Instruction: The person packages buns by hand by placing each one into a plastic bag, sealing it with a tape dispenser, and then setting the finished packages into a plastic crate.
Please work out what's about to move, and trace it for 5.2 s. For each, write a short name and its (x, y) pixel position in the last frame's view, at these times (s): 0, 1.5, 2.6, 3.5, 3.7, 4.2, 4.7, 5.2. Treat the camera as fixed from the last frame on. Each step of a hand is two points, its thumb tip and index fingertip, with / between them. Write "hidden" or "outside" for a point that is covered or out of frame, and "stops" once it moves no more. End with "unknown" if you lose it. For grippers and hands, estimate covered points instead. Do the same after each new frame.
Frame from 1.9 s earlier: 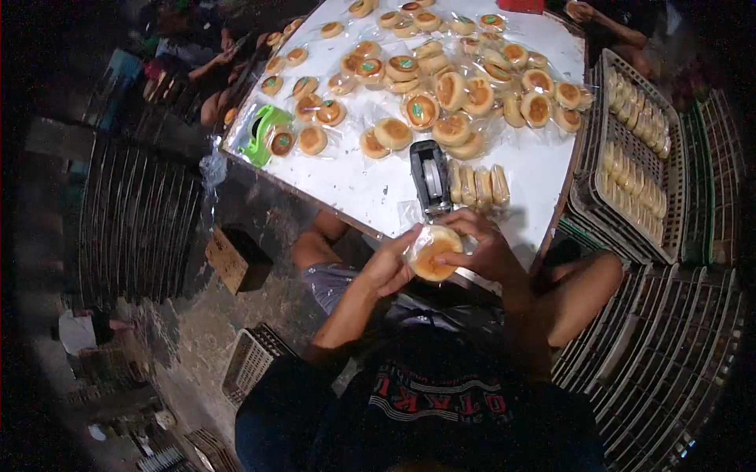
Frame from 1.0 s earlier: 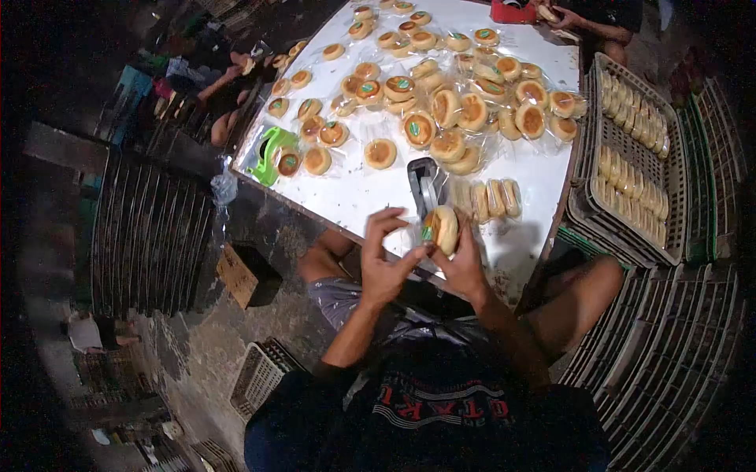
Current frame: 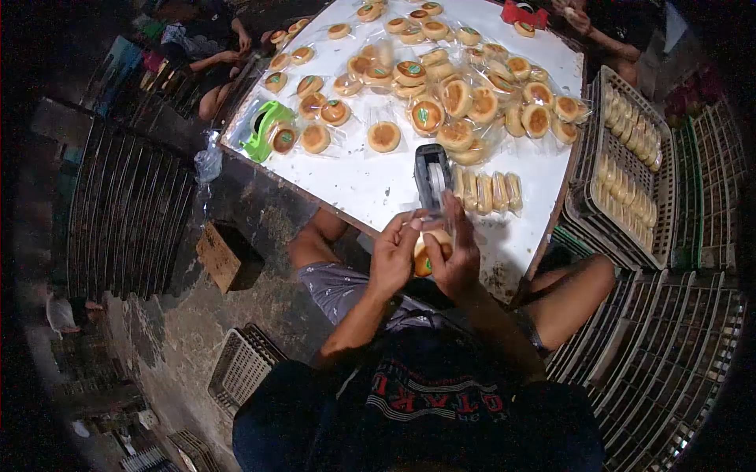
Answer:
bagged bun with green sticker: (430, 251) (429, 244) (444, 250) (528, 192) stops
bagged bun with green sticker: (383, 137) (383, 137) (383, 137) (403, 147) (443, 250) (441, 247) (434, 248) (444, 246)
left hand: (417, 221)/(428, 213) (418, 232)/(408, 214) (450, 250)/(457, 233) (398, 148)/(404, 141) (413, 234)/(439, 236) (451, 232)/(449, 213) (411, 209)/(426, 205) (437, 223)/(442, 216)
right hand: (432, 231)/(452, 198) (424, 253)/(434, 229) (457, 248)/(474, 226) (511, 199)/(531, 184) (455, 220)/(465, 205) (455, 231)/(462, 208) (459, 223)/(468, 226) (449, 243)/(455, 214)

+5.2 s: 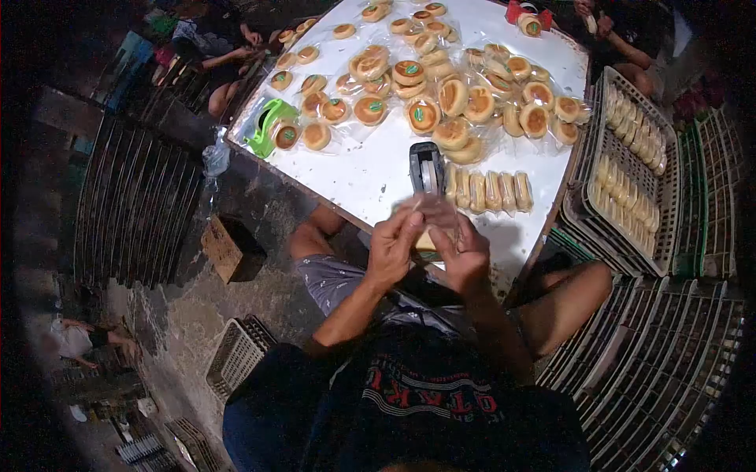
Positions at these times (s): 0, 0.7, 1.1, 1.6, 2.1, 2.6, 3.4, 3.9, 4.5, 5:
bun in clear plastic bag: (508, 191) (508, 191) (508, 191) (508, 191) (508, 191) (508, 191) (508, 191) (508, 191) (513, 187) (645, 142)
bagged bun with green sticker: (522, 190) (522, 190) (522, 190) (522, 190) (522, 190) (522, 190) (522, 190) (522, 190) (526, 187) (652, 146)
bagged bun with green sticker: (426, 241) (432, 262) (417, 272) (405, 245) (398, 246) (403, 228) (438, 257) (538, 182) (537, 188) (664, 151)
row of sealed buns: (486, 191) (486, 191) (486, 191) (486, 191) (486, 191) (486, 191) (486, 191) (486, 191) (506, 187) (639, 139)
left hand: (417, 217)/(425, 211) (432, 238)/(431, 238) (418, 239)/(420, 241) (404, 228)/(407, 224) (403, 232)/(396, 221) (396, 221)/(400, 211) (433, 240)/(445, 239) (441, 212)/(454, 212) (500, 176)/(497, 179) (645, 116)/(626, 96)
right hand: (429, 237)/(438, 209) (451, 223)/(454, 221) (428, 242)/(434, 237) (418, 241)/(420, 229) (410, 249)/(414, 235) (431, 209)/(436, 214) (440, 257)/(455, 231) (525, 185)/(550, 173) (517, 188)/(551, 177) (657, 133)/(676, 144)

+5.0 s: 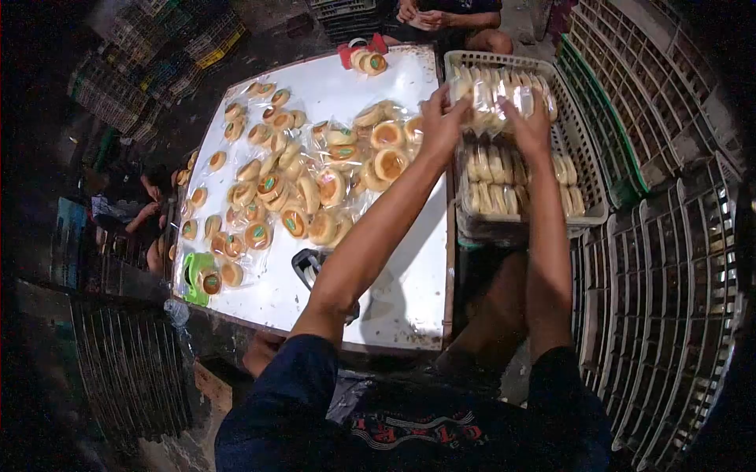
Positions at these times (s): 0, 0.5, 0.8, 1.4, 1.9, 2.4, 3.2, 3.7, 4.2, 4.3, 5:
bun in clear plastic bag: (502, 112) (489, 130) stops
bagged bun with green sticker: (514, 110) (500, 129) stops
bagged bun with green sticker: (526, 107) (514, 124) (509, 132) stops
row of sealed buns: (494, 114) (481, 130) stops
bagged bun with green sticker: (391, 164) (391, 164) (391, 164) (387, 333) (339, 323) (352, 327) (345, 341) (343, 350) (332, 347) (328, 347) (315, 328)
left hand: (469, 99)/(446, 88) (369, 233)/(372, 222) (330, 331)/(338, 319) (355, 349)/(346, 322) (313, 331)/(314, 315) (346, 343)/(334, 327) (301, 336)/(292, 318) (314, 346)/(317, 344) (301, 343)/(302, 345) (300, 349)/(293, 340) (303, 344)/(298, 321)
right hand: (500, 101)/(535, 89) (489, 127)/(511, 115) (385, 167)/(384, 136) (385, 287)/(371, 292) (328, 311)/(335, 311) (336, 321)/(345, 282) (326, 340)/(324, 325) (311, 335)/(315, 322) (317, 351)/(316, 342) (312, 358)/(317, 343) (344, 319)/(359, 314)

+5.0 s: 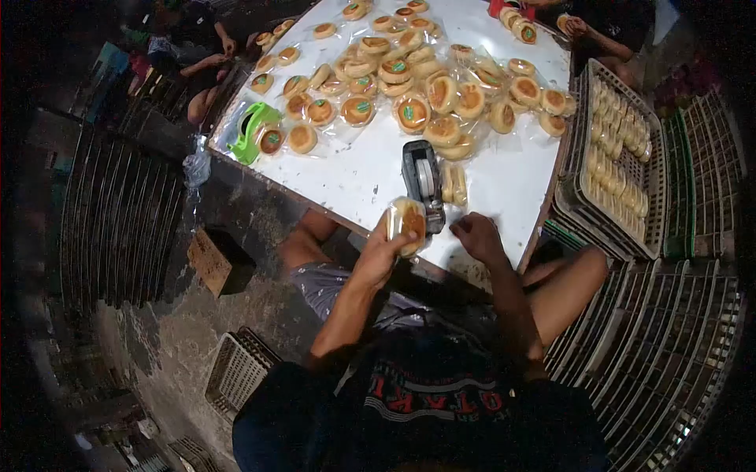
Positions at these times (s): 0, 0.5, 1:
bagged bun with green sticker: (406, 225) (447, 237) (489, 187)
left hand: (416, 233)/(412, 206) (437, 208)/(449, 211) (468, 119)/(465, 117)
right hand: (448, 227)/(459, 229) (449, 251)/(458, 207) (481, 200)/(498, 181)

